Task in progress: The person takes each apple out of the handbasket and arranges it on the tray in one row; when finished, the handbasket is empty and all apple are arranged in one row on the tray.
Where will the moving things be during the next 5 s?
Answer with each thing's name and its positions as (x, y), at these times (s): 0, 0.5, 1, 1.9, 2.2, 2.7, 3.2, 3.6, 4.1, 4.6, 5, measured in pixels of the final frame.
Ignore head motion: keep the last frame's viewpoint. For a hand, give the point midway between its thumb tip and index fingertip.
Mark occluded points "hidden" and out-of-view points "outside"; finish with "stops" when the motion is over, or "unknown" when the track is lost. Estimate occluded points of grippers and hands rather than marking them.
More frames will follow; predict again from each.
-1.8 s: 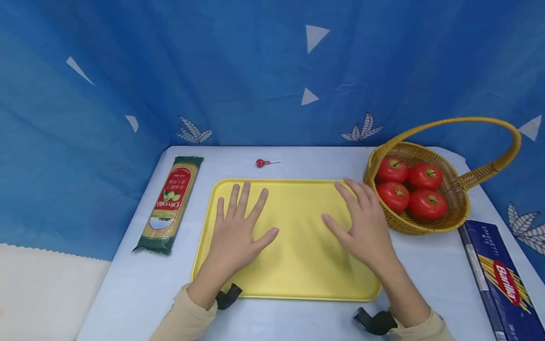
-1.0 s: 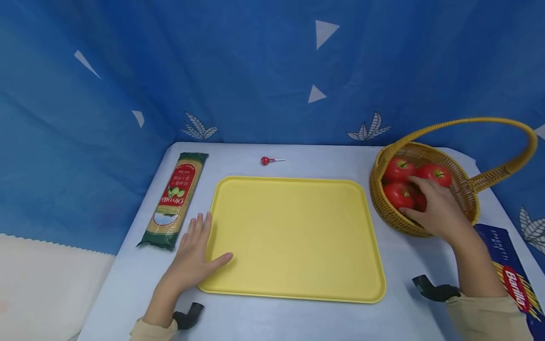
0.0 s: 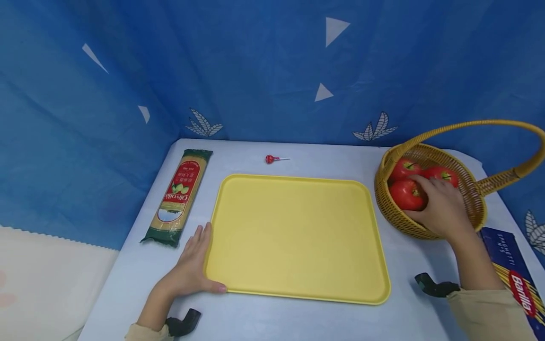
red apple: (408, 195) (409, 196) (312, 197) (230, 201) stops
right hand: (409, 196) (410, 196) (310, 199) (225, 203) (221, 203) (220, 202) (273, 196) (372, 192) (441, 195) (436, 206) (440, 199)

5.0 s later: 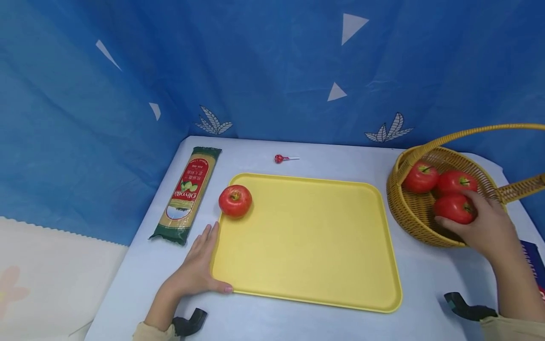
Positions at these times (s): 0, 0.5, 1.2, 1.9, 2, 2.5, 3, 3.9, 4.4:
red apple: (456, 209) (426, 202) (294, 202) (272, 202) stops
right hand: (458, 205) (421, 198) (287, 205) (264, 205) (263, 205) (266, 206) (291, 197) (431, 177) (428, 166)

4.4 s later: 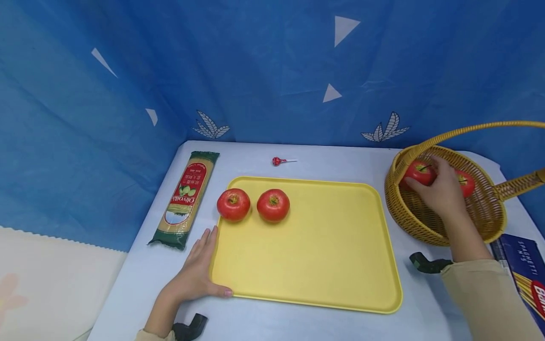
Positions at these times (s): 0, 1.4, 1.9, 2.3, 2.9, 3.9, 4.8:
red apple: (420, 173) (415, 173) (426, 182) (437, 193) (359, 194) (309, 203) (307, 204)
right hand: (425, 165) (413, 169) (424, 174) (433, 186) (352, 194) (300, 204) (299, 205)

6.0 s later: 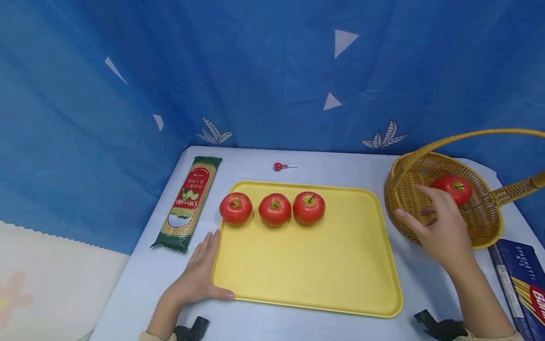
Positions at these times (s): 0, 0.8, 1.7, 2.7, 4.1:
red apple: (452, 190) (450, 192) (450, 193) (448, 197) (344, 212)
right hand: (410, 200) (458, 189) (460, 189) (449, 192) (342, 211)

